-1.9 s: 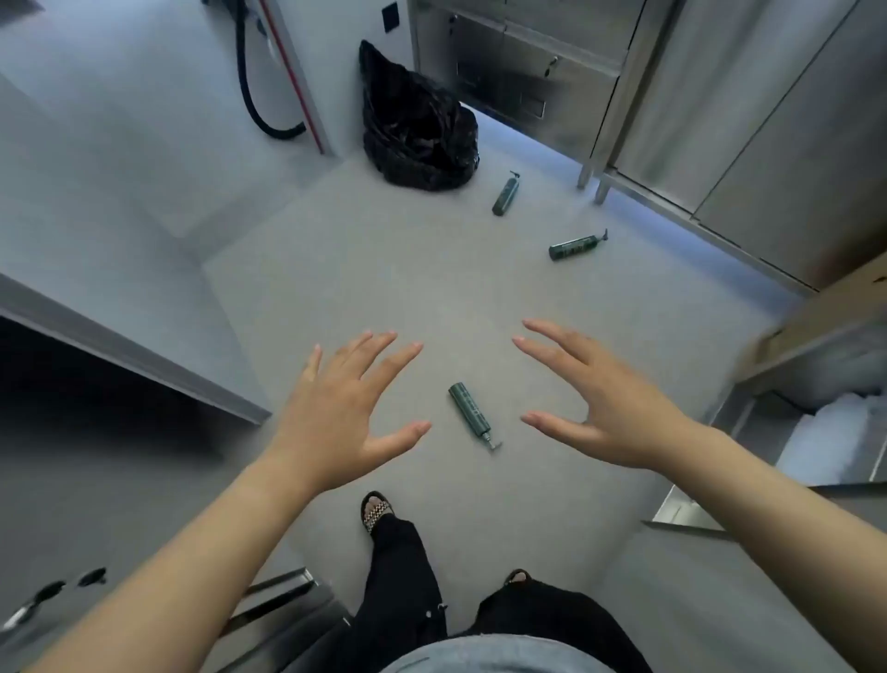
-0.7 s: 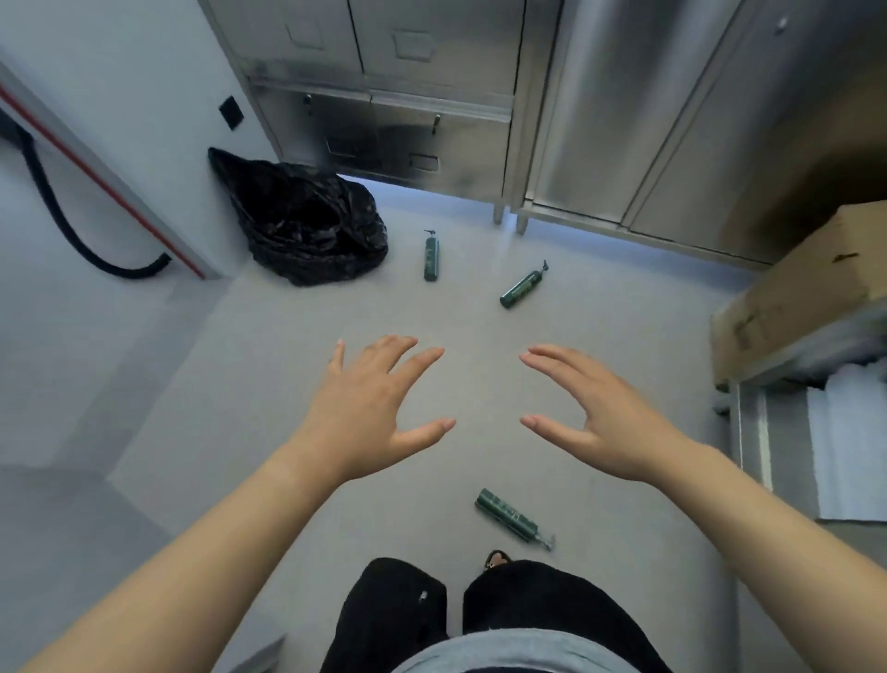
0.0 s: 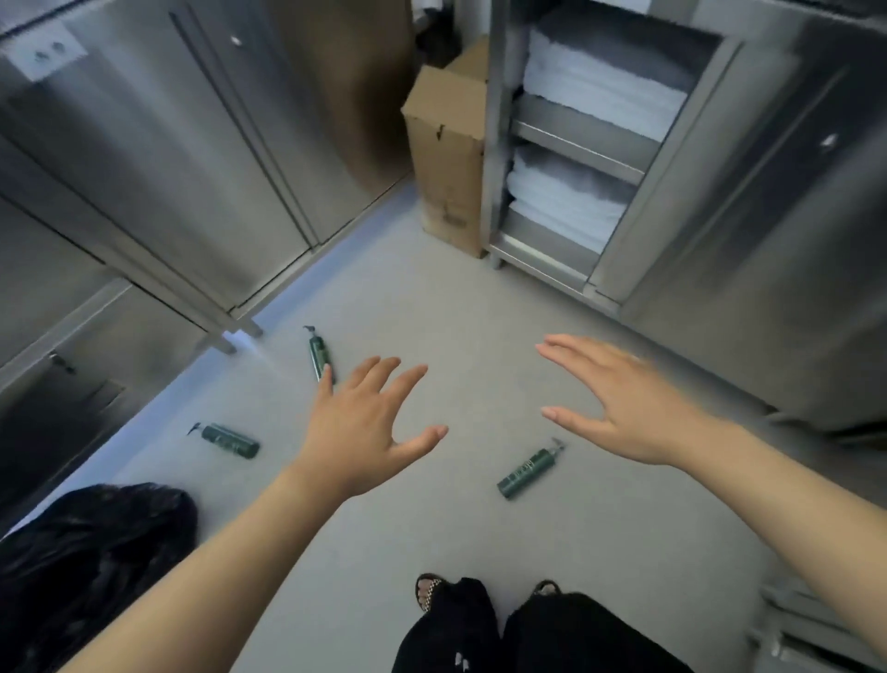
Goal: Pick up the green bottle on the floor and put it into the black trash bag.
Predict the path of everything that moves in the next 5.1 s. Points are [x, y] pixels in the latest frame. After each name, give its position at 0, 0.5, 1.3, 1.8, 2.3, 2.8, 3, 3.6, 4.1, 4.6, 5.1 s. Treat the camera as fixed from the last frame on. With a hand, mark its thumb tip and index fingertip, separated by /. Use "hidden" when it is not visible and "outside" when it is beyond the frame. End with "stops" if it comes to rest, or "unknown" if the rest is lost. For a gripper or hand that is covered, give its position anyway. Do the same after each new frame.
green pump bottle: [528, 473] [528, 473] [528, 473] [528, 473] [521, 477] [517, 479] [511, 478] [460, 431] [367, 393] [276, 297] [228, 179]
left hand: [443, 420]/[422, 358] [477, 425]/[461, 377] [483, 461]/[488, 441] [484, 469]/[487, 449] [480, 475]/[486, 452] [480, 472]/[486, 452] [476, 467]/[483, 449] [430, 430]/[432, 413] [321, 389]/[323, 371] [195, 282]/[199, 265] [143, 180]/[130, 167]
right hand: [543, 409]/[534, 347] [544, 423]/[554, 377] [511, 465]/[532, 453] [512, 464]/[540, 454] [509, 476]/[531, 457] [507, 475]/[527, 457] [504, 476]/[521, 455] [452, 435]/[463, 407] [355, 396]/[366, 362] [256, 297]/[266, 250] [209, 182]/[199, 130]

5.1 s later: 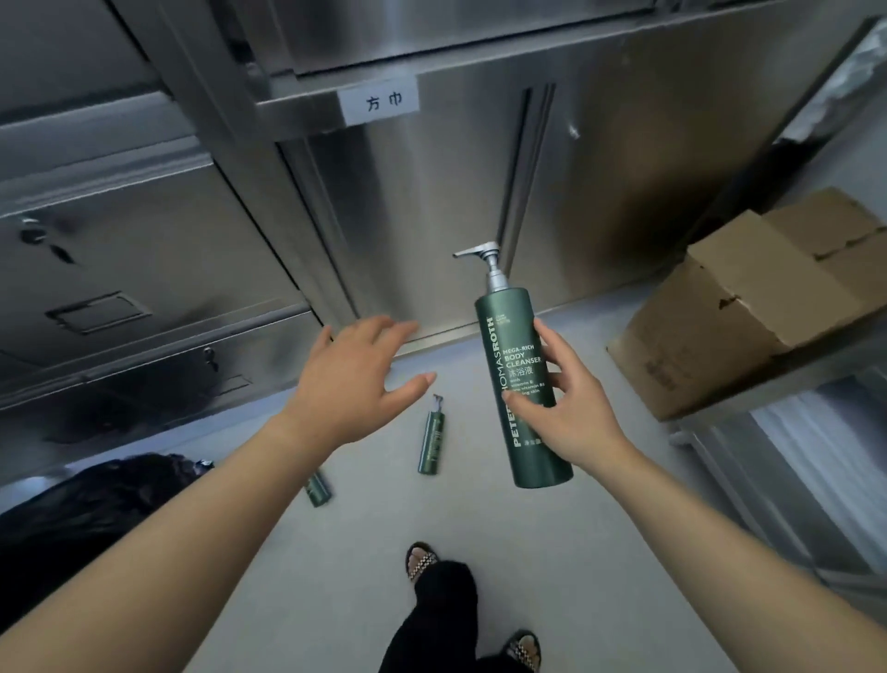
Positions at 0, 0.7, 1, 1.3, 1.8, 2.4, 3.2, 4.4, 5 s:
green pump bottle: [524, 389] [486, 302] [475, 346] [462, 385] [472, 415] [481, 417] [467, 370] [150, 399] outside
green pump bottle: [432, 443] [432, 443] [432, 443] [432, 443] [432, 443] [435, 439] [402, 421] [70, 530] outside
left hand: [429, 370]/[414, 321] [412, 334]/[375, 320] [435, 373]/[408, 363] [431, 402]/[413, 392] [439, 428]/[424, 415] [442, 435]/[432, 416] [409, 397]/[374, 375] [63, 473]/outside outside
right hand: [504, 396]/[529, 318] [477, 326]/[472, 263] [470, 361]/[462, 318] [458, 392]/[453, 359] [469, 420]/[467, 390] [478, 422]/[478, 394] [462, 384]/[449, 339] [154, 417]/[110, 334] outside

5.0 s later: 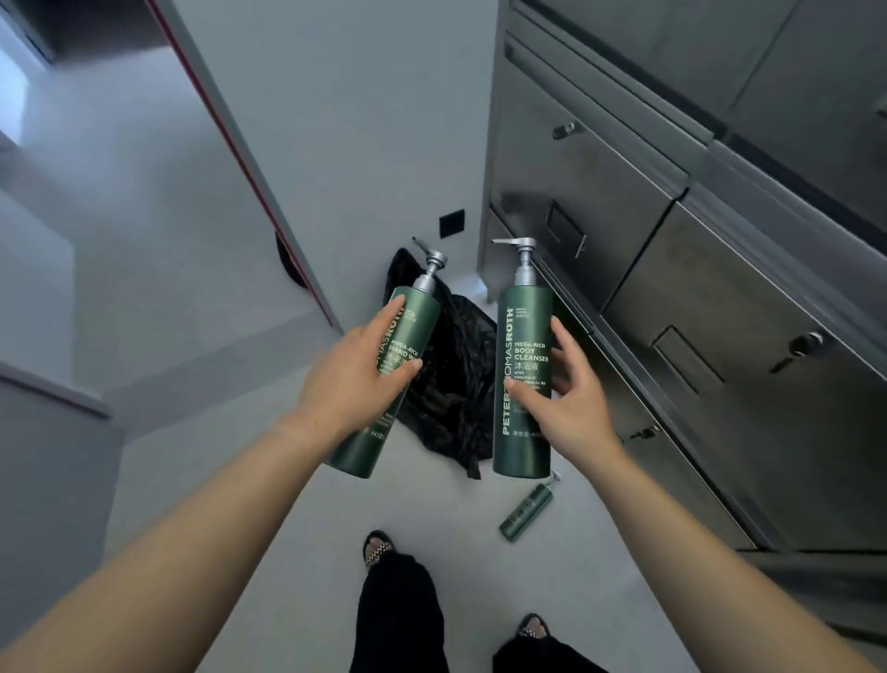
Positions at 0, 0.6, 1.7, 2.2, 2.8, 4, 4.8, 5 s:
green pump bottle: [523, 382] [456, 303] [448, 369] [458, 394] [447, 388] stops
green pump bottle: [387, 382] [330, 274] [381, 310] [406, 358] [398, 360] [406, 378] [423, 368] [432, 367]
left hand: [417, 356]/[399, 289] [349, 247]/[348, 194] [393, 300]/[407, 272] [418, 358]/[427, 335] [409, 358]/[414, 335] [417, 377]/[425, 355] [432, 362]/[434, 340] [437, 362]/[436, 337]
right hand: [503, 385]/[547, 315] [411, 270]/[449, 217] [416, 328]/[451, 312] [433, 381]/[456, 367] [422, 380]/[443, 364] [460, 386]/[478, 378] [481, 381]/[481, 378] [481, 384]/[480, 381]

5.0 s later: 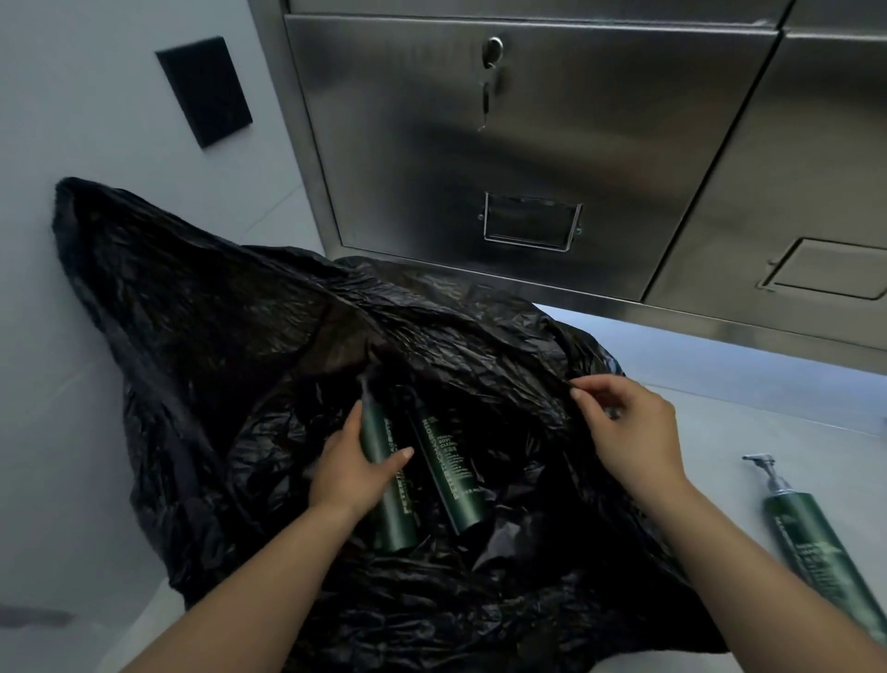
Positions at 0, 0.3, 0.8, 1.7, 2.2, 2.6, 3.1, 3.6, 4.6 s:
green pump bottle: [825, 562] [825, 562] [825, 562] [825, 562] [825, 562] [837, 584] [871, 594] [883, 488] [451, 508]
left hand: [412, 444]/[356, 396] [416, 449]/[373, 399] [725, 421]/[649, 331] [877, 457]/[817, 399] [819, 485]/[782, 443] [793, 578]/[747, 521] [785, 609]/[734, 544] [839, 513]/[772, 437] [376, 522]/[357, 478]
right hand: [573, 391]/[568, 387] [568, 400]/[571, 386] [816, 433]/[818, 409] [879, 489]/[869, 468] [835, 524]/[835, 495] [809, 553]/[815, 501] [848, 562]/[843, 507] [857, 445]/[866, 374] [412, 492]/[422, 403]

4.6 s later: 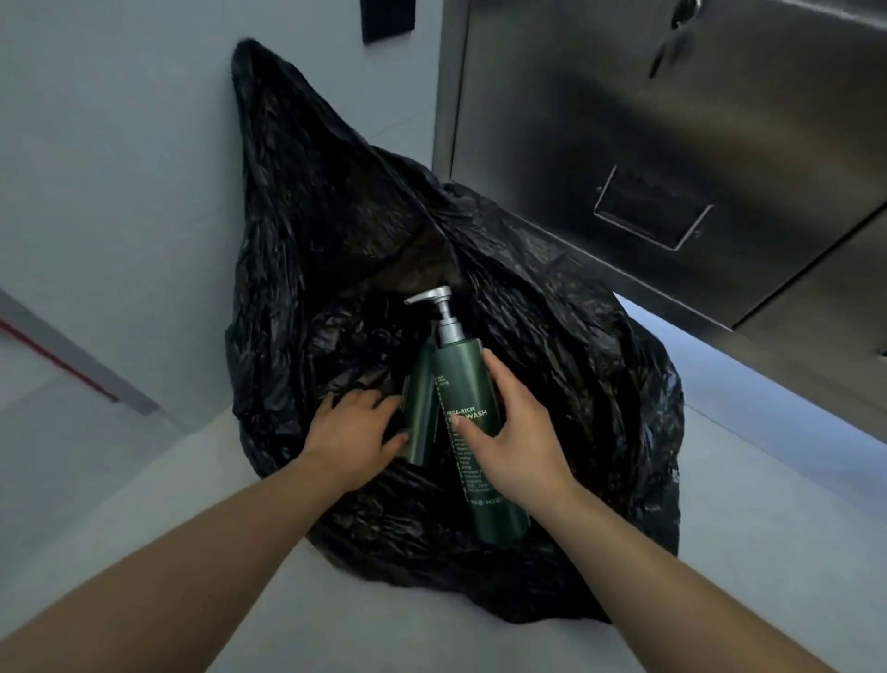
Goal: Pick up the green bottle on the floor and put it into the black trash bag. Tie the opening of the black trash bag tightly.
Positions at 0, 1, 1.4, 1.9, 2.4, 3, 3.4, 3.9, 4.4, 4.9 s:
green pump bottle: [480, 440] [457, 423] stops
black trash bag: [443, 382] [486, 387] [432, 385] [432, 385] [432, 385] [443, 401] [421, 379] [432, 383] [424, 366] [413, 369]
left hand: [407, 430]/[401, 389] [401, 383]/[388, 337] [386, 306]/[384, 262] [492, 397]/[489, 342] [654, 529]/[654, 478] [660, 516]/[674, 517] [647, 398]/[669, 404] [684, 452]/[696, 416] [686, 410]/[692, 393] [593, 367]/[583, 319]
right hand: [452, 413]/[485, 341] [420, 378]/[439, 329] [448, 357]/[463, 296] [613, 475]/[648, 424] [740, 517]/[750, 460] [832, 523]/[808, 469] [800, 592]/[779, 445] [757, 460]/[779, 462] [735, 411]/[772, 364] [620, 348]/[624, 329]

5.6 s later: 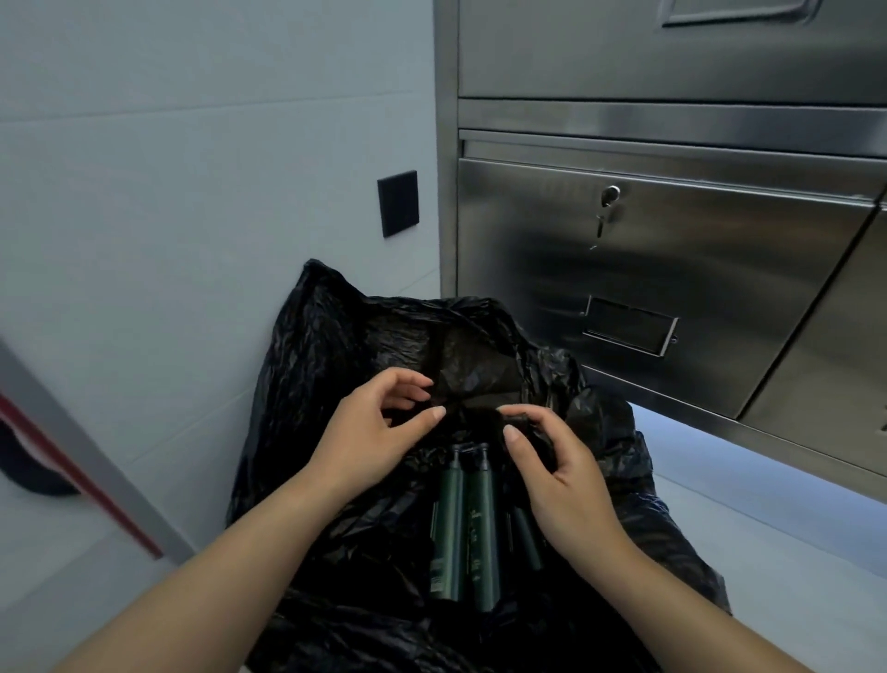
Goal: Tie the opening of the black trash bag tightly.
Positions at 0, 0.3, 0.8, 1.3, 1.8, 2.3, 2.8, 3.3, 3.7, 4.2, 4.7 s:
black trash bag: [450, 493] [447, 490] [459, 483] [509, 512] [518, 538] [537, 531] [543, 532] [545, 531] [536, 526] stops
left hand: [443, 412]/[433, 387] [351, 361]/[341, 338] [332, 358]/[316, 311] [524, 381]/[541, 360] [629, 460]/[644, 431] [663, 461]/[660, 373] [623, 451]/[625, 440] [616, 431]/[651, 405] [630, 428]/[654, 408] [602, 421]/[604, 391] [585, 408]/[593, 381]
right hand: [503, 429]/[493, 417] [443, 424]/[435, 407] [475, 434]/[463, 412] [614, 387]/[609, 354] [658, 399]/[648, 379] [677, 435]/[674, 443] [676, 418]/[672, 386] [679, 415]/[679, 411] [639, 430]/[654, 373] [629, 460]/[612, 433] [599, 462]/[601, 427]

